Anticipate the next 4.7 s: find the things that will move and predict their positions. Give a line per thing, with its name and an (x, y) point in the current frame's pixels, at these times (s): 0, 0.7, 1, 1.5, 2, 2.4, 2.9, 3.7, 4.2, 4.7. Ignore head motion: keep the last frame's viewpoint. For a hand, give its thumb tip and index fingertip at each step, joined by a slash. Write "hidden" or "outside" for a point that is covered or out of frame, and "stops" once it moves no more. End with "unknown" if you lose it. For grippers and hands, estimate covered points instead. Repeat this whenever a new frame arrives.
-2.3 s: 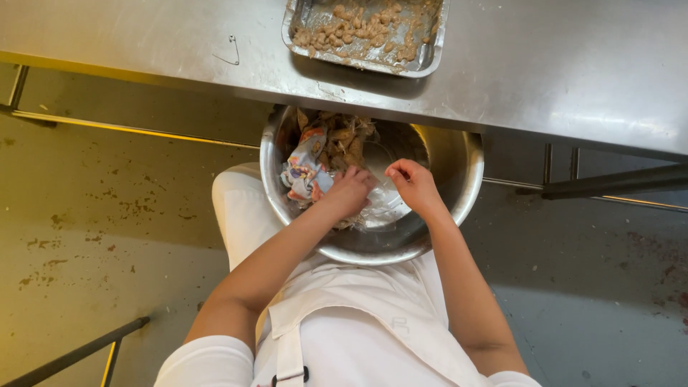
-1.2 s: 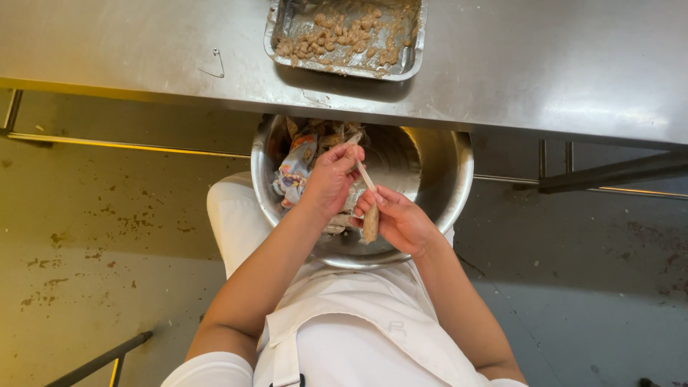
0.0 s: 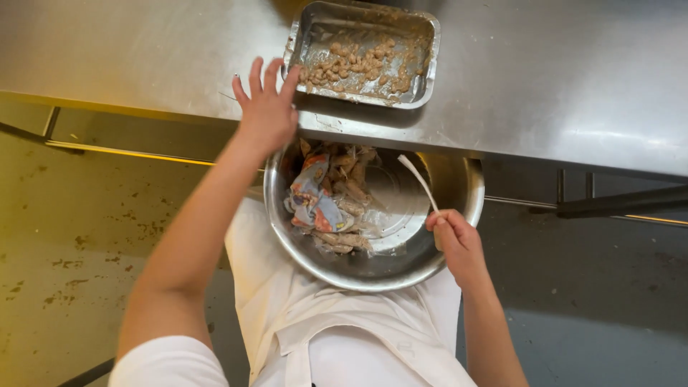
colorful patterned cloth: (314, 197) (314, 197) (314, 197) (314, 197) (314, 197) (314, 197) (314, 197) (337, 205) (322, 177) (322, 177)
small sausage in clear plastic casing: (440, 223) (377, 207) (352, 181) (363, 227) (364, 232) (368, 227) (363, 218) (355, 212) (370, 199) hidden
left hand: (289, 111)/(297, 67) (368, 209)/(363, 180) (354, 199)/(359, 202) (365, 219)/(365, 210) (361, 223)/(361, 221) (364, 222)/(362, 220) (358, 209)/(359, 205) (360, 196)/(357, 195) (368, 207)/(370, 187) (374, 243)/(386, 217)
right hand: (441, 220)/(429, 230) (373, 204)/(375, 210) (371, 195)/(371, 193) (374, 218)/(371, 216) (369, 224)/(363, 223) (375, 219)/(373, 209) (367, 210)/(359, 201) (362, 204)/(356, 206) (385, 216)/(381, 212) (381, 234)/(378, 235)

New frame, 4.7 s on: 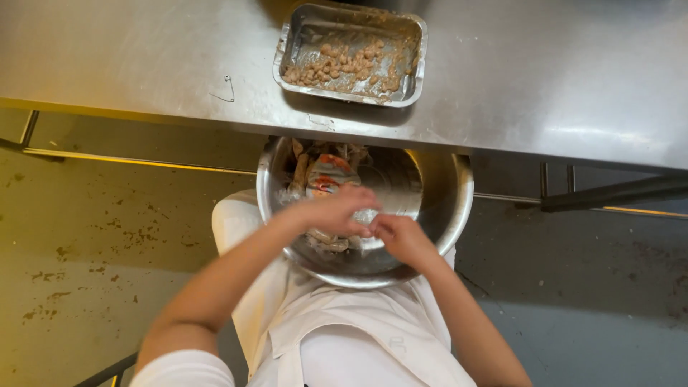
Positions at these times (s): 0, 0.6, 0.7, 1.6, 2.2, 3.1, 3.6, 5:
colorful patterned cloth: (330, 177) (330, 177) (330, 177) (330, 177) (330, 177) (330, 177) (330, 177) (285, 203)
small sausage in clear plastic casing: hidden (359, 232) (360, 237) (423, 207) (375, 202) (358, 230) (353, 225) (334, 76)
left hand: (370, 240)/(381, 214) (344, 161)/(352, 181) (343, 160)/(351, 180) (368, 154)/(371, 151) (372, 198)/(379, 207) (356, 224)/(358, 223) (352, 219)/(355, 216) (291, 183)/(294, 188)
right hand: (376, 231)/(372, 233) (362, 208)/(358, 218) (365, 214)/(358, 222) (424, 209)/(410, 209) (367, 198)/(367, 190) (365, 223)/(364, 218) (359, 222)/(358, 217) (336, 55)/(340, 77)

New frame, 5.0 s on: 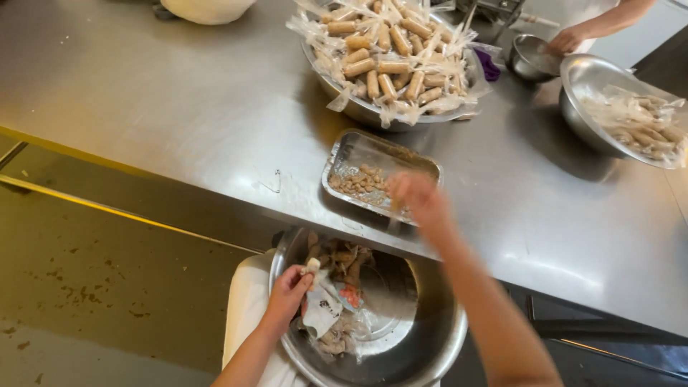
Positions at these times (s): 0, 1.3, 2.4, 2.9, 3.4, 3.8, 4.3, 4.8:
colorful patterned cloth: (325, 301) (357, 312) (395, 326) (413, 340) stops
open metal safety pin: (274, 183) (274, 183) (274, 183) (274, 183) (274, 183) (308, 197) (306, 193) (304, 189)
small sausage in clear plastic casing: hidden hidden (374, 336) (393, 350) (377, 339) (401, 322) (397, 310) (387, 310)
left hand: (310, 275)/(311, 280) (365, 322)/(374, 312) (359, 314)/(361, 305) (399, 313)/(404, 311) (358, 255)/(355, 258) (316, 228)/(310, 207) (409, 299)/(413, 296) (390, 274)/(397, 271)
right hand: (405, 191)/(400, 206) (450, 196)/(447, 178) (389, 354)/(381, 335) (397, 323)/(389, 317) (385, 323)/(376, 337) (398, 313)/(392, 319) (407, 292)/(403, 290) (404, 298)/(399, 295)

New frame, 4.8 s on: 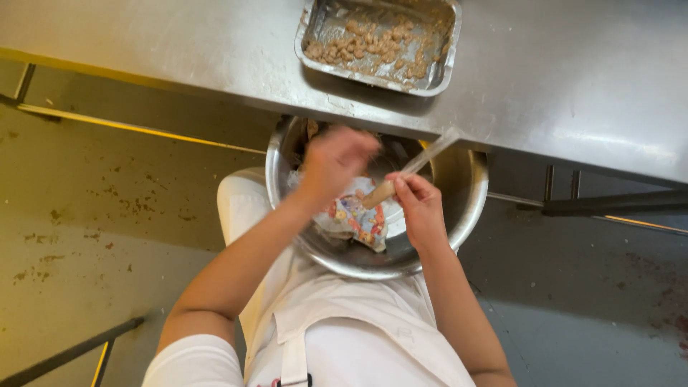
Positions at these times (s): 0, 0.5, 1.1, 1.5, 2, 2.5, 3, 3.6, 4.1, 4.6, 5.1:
colorful patterned cloth: (356, 217) (356, 217) (356, 217) (356, 217) (356, 217) (382, 201) (325, 228) (313, 194) stops
small sausage in clear plastic casing: (380, 193) (379, 198) (380, 206) (374, 226) (373, 227) (391, 229) (346, 219) hidden hidden hidden hidden
small sausage in clear plastic casing: hidden hidden hidden hidden hidden hidden hidden hidden hidden (341, 182) (365, 228)
left hand: (374, 153)/(378, 148) (380, 192)/(377, 173) (384, 194)/(387, 183) (371, 226)/(370, 222) (372, 216)/(373, 214) (373, 210)/(374, 195) (323, 196)/(328, 198) (367, 120)/(380, 92) (361, 187)/(366, 174) (352, 186)/(353, 188) (372, 184)/(379, 186)
right hand: (398, 180)/(392, 177) (374, 191)/(376, 195) (377, 210)/(380, 204) (377, 219)/(375, 212) (383, 219)/(377, 214) (390, 211)/(382, 214) (348, 215)/(345, 219) (388, 204)/(385, 202) (394, 165)/(396, 154) (353, 208)/(349, 208) (366, 198)/(359, 198)

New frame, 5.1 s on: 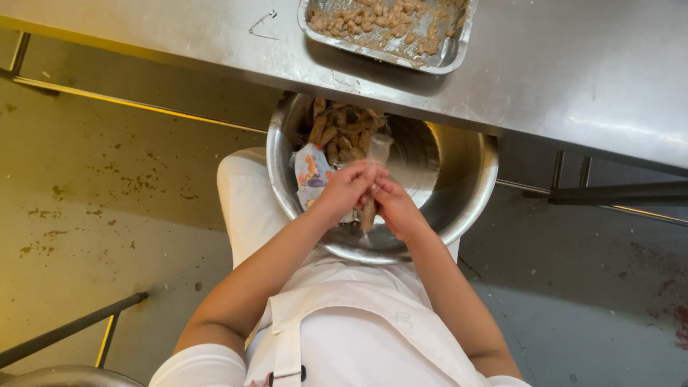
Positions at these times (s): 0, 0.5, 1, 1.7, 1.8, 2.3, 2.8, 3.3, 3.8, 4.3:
colorful patterned cloth: (313, 177) (313, 177) (313, 177) (313, 177) (313, 177) (313, 177) (313, 177) (313, 177) (357, 194) (370, 125)
small sausage in clear plastic casing: (368, 214) (379, 217) (399, 197) (380, 178) (390, 188) (381, 200) (366, 209) (366, 211) (358, 210) (405, 161)
left hand: (376, 169)/(383, 171) (344, 157)/(351, 137) (393, 193)/(391, 188) (376, 185)/(379, 181) (381, 191)/(390, 203) (381, 201)/(385, 191) (368, 204)/(367, 204) (363, 200)/(362, 202) (359, 203)/(358, 186) (361, 133)/(363, 109)
right hand: (369, 183)/(362, 183) (380, 194)/(374, 203) (406, 196)/(402, 203) (390, 192)/(384, 192) (382, 187)/(378, 179) (384, 194)/(381, 195) (371, 204)/(376, 202) (366, 207)/(356, 202) (365, 199)/(361, 194) (405, 149)/(397, 148)

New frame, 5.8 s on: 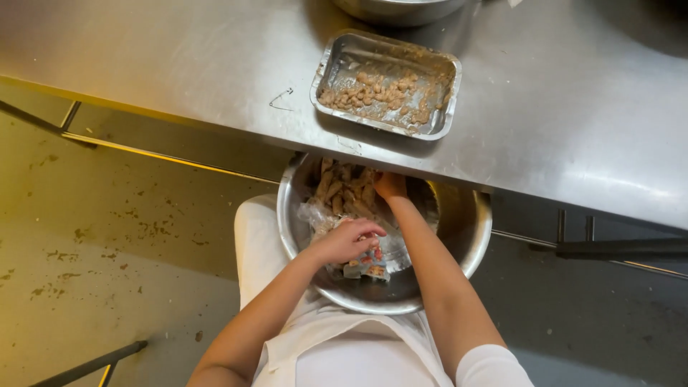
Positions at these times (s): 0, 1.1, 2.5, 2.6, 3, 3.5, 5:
small sausage in clear plastic casing: hidden (374, 231) (382, 225) (390, 232) (384, 227) (381, 242) (380, 262)
left hand: (376, 243)/(385, 237) (376, 207)/(381, 220) (345, 159)/(345, 163) (300, 90)/(307, 96) (386, 228)/(387, 207) (380, 223)/(383, 226) (354, 233)/(352, 229)
right hand: (377, 172)/(379, 173) (379, 233)/(370, 235) (405, 213)/(397, 214) (402, 218)/(395, 219) (383, 226)/(383, 228) (374, 241)/(377, 231) (380, 244)/(373, 244)

